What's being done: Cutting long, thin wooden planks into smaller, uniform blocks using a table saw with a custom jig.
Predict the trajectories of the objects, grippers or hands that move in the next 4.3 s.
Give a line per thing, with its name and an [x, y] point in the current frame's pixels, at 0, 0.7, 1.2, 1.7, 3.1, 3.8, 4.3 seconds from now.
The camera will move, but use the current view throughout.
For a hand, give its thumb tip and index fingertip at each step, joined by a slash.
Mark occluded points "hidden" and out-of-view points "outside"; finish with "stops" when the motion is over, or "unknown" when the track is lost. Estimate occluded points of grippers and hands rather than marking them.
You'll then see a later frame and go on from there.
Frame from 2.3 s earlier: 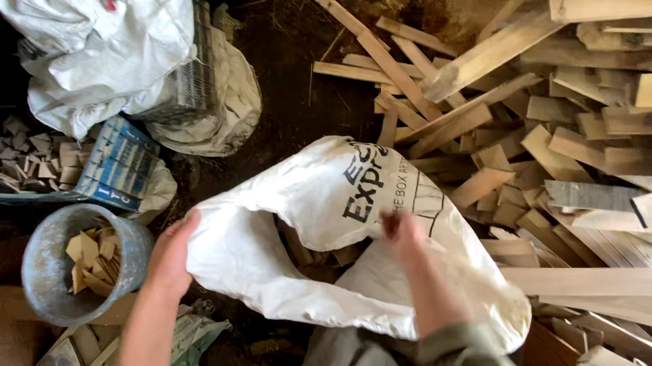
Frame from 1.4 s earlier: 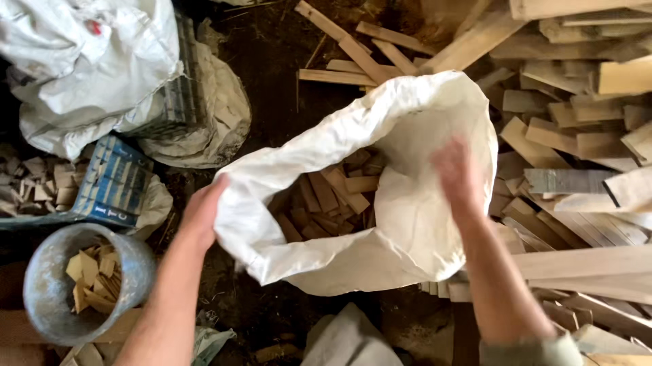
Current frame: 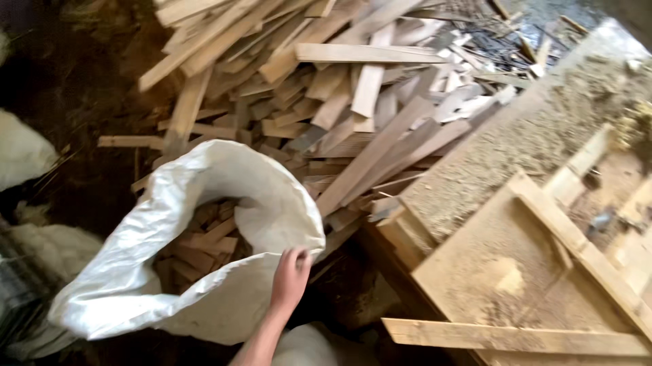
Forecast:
white woven sack: [199, 249] [246, 215] stops
smooth pale wooden plank: [375, 156] [420, 126] outside outside outside [600, 194] [584, 167]
left hand: [309, 256]/[309, 250] [367, 196]/[356, 175] [576, 252]/[570, 223] outside outside/[570, 349] [527, 229]/[553, 221] [517, 219]/[536, 204]

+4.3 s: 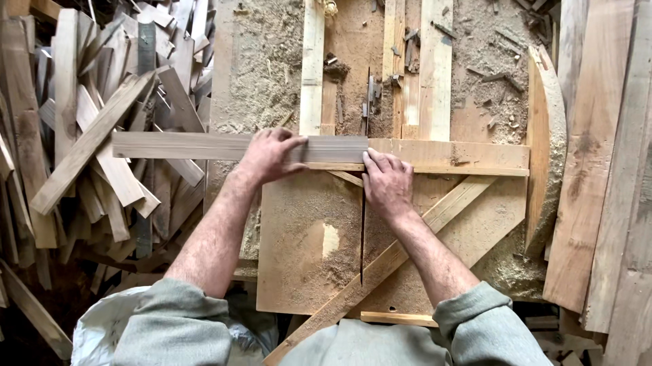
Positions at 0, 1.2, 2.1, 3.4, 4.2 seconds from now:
smooth pale wooden plank: [239, 147] [246, 98] [312, 167] [320, 99] [349, 173]
wooden crosscut sled jig: [387, 226] [392, 179] [378, 251] [390, 181] [382, 249]
left hand: [304, 174]/[308, 145] [329, 132]/[343, 100] [410, 191]/[414, 168] [321, 126]/[334, 96] [395, 193]/[401, 171]
right hand: [366, 174]/[365, 157] [417, 128]/[421, 120] [474, 234]/[472, 228] [409, 120]/[406, 91] [414, 256]/[414, 249]

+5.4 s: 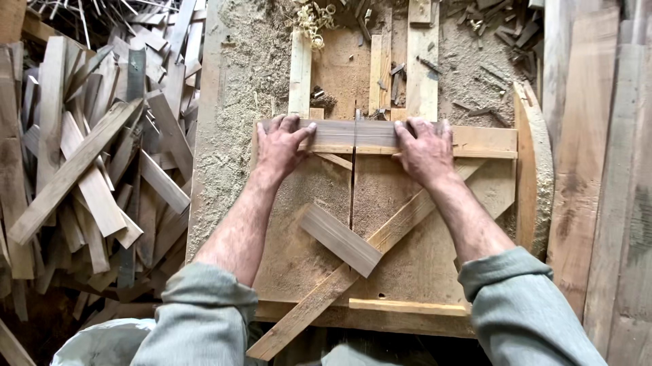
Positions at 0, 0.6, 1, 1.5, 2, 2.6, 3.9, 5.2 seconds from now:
smooth pale wooden plank: [344, 134] [343, 203] [390, 203] [390, 201] [380, 169] [385, 164] [329, 308] hidden
wooden crosscut sled jig: [379, 213] [390, 312] [451, 338] [380, 295] [377, 245] [376, 245] [372, 287] [372, 287]
short wooden block: [339, 240] [339, 240] [339, 240] [339, 240] [339, 240] [339, 240] [312, 286] hidden
short wooden block: hidden [347, 320] [339, 331] [339, 331] [339, 331] [339, 331] [319, 336] hidden
left hand: [306, 160]/[315, 132] [339, 223]/[343, 202] [388, 222]/[393, 203] [382, 225]/[389, 208] [307, 194]/[305, 179] [306, 185]/[301, 182] [309, 349]/[310, 339] [217, 343]/[237, 355]
right hand: [400, 156]/[397, 126] [385, 328]/[385, 323] outside [393, 227]/[389, 192] [402, 186]/[382, 160] [391, 182]/[384, 156] [336, 333]/[347, 297] [489, 346]/[487, 319]

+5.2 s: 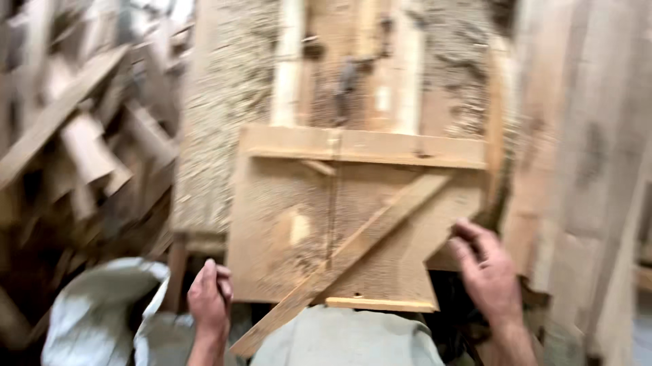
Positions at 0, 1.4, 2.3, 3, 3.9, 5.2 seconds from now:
long notched plank with dark end: [596, 183] [526, 139] [194, 173] [194, 135] [201, 134] [214, 110]
left hand: [206, 265]/[225, 276] [373, 233]/[378, 216] [191, 173]/[177, 162] [221, 146]/[208, 150] [305, 171]/[315, 141] [318, 126]/[313, 104]
right hand: [452, 246]/[452, 226] [503, 274]/[540, 245] [386, 213]/[388, 194] [365, 171]/[373, 152] [378, 167]/[381, 149] [369, 118]/[371, 116]

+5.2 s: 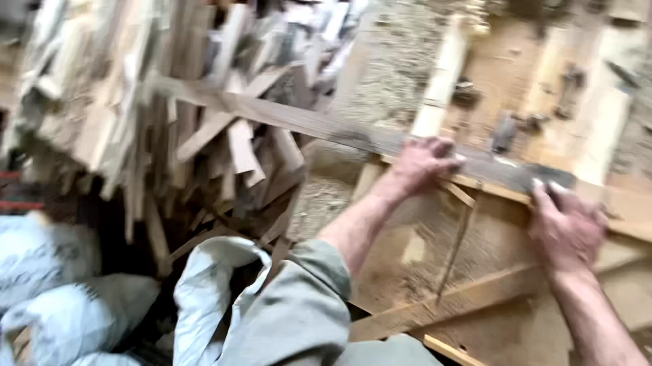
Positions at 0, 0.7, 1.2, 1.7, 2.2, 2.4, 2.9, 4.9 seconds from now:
long notched plank with dark end: [351, 134] [329, 138] [340, 137] [346, 134] [333, 133] [359, 154] [322, 191] hidden
left hand: [457, 177]/[457, 149] [428, 202]/[452, 178] [429, 195]/[453, 171] [431, 192]/[454, 167] [419, 169]/[431, 149] [423, 178]/[428, 168] [458, 277]/[413, 249] [360, 325]/[355, 326]
right hand: [531, 186]/[532, 182] [525, 218]/[529, 199] [525, 210]/[533, 192] [528, 208]/[536, 189] [557, 193]/[568, 184] [561, 209]/[562, 198] [566, 351]/[559, 333] outside

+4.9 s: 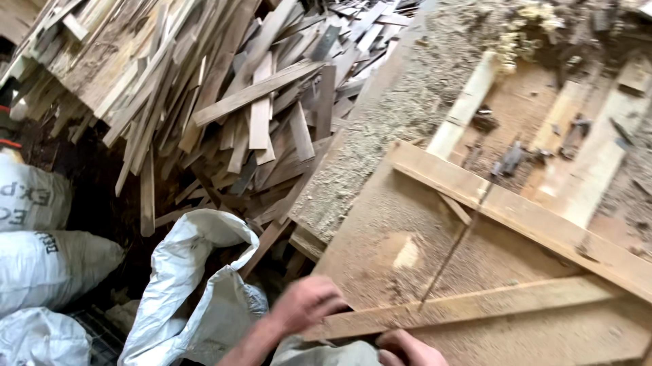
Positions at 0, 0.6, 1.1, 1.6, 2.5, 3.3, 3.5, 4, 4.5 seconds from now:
bunch of thin wooden planks: hidden [213, 22] [231, 5] [256, 93] [264, 168] [290, 156] [285, 161] [307, 139] [307, 139]
brown plank with a knot: hidden hidden hidden [150, 130] [150, 130] [150, 130] [166, 138] [178, 173] [248, 236]
left hand: [344, 299]/[338, 301] [217, 85]/[201, 74] [217, 57]/[201, 28] [224, 105]/[228, 70] [313, 180]/[320, 179] [240, 104]/[238, 111] [202, 135]/[201, 154] [197, 184]/[199, 179] [271, 239]/[256, 217]
right hand: [380, 353]/[380, 348] [326, 237]/[330, 224] unknown

